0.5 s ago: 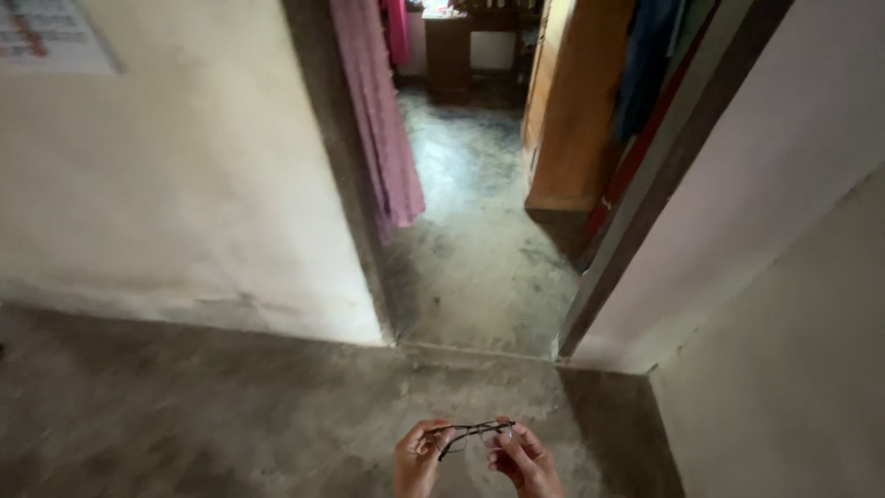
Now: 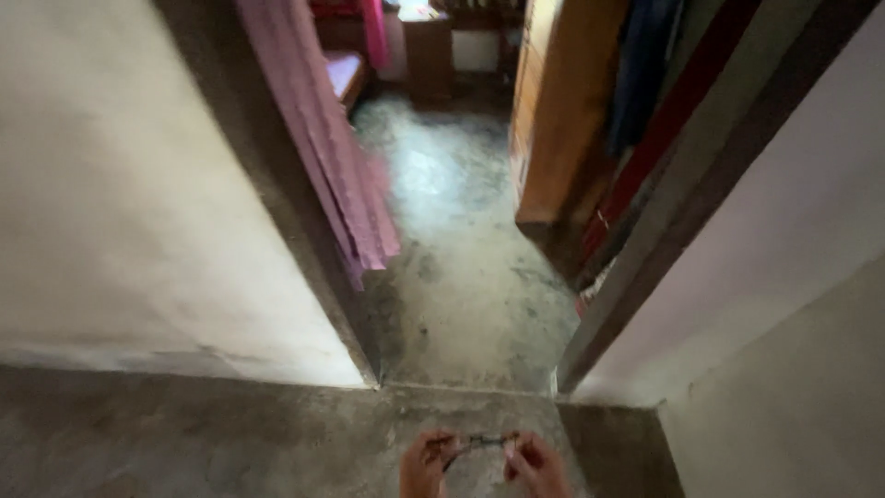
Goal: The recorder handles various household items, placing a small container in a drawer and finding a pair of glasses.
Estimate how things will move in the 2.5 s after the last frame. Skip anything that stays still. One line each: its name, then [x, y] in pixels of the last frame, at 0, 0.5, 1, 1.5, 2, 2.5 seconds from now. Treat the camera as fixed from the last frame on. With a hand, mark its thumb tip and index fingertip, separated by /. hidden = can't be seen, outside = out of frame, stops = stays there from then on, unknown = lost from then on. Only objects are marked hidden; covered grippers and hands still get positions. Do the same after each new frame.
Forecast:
dark-framed eyeglasses: [477, 443] [460, 337] [477, 245] [480, 210] [461, 151] [467, 118]
left hand: [450, 437]/[448, 438] [443, 334]/[440, 331] [462, 246]/[461, 248] [467, 215]/[465, 220] [447, 155]/[447, 160] [448, 127]/[448, 130]
right hand: [510, 443]/[512, 447] [484, 339]/[489, 336] [502, 239]/[500, 235] [502, 195]/[496, 197] [483, 141]/[480, 141] [488, 111]/[486, 110]

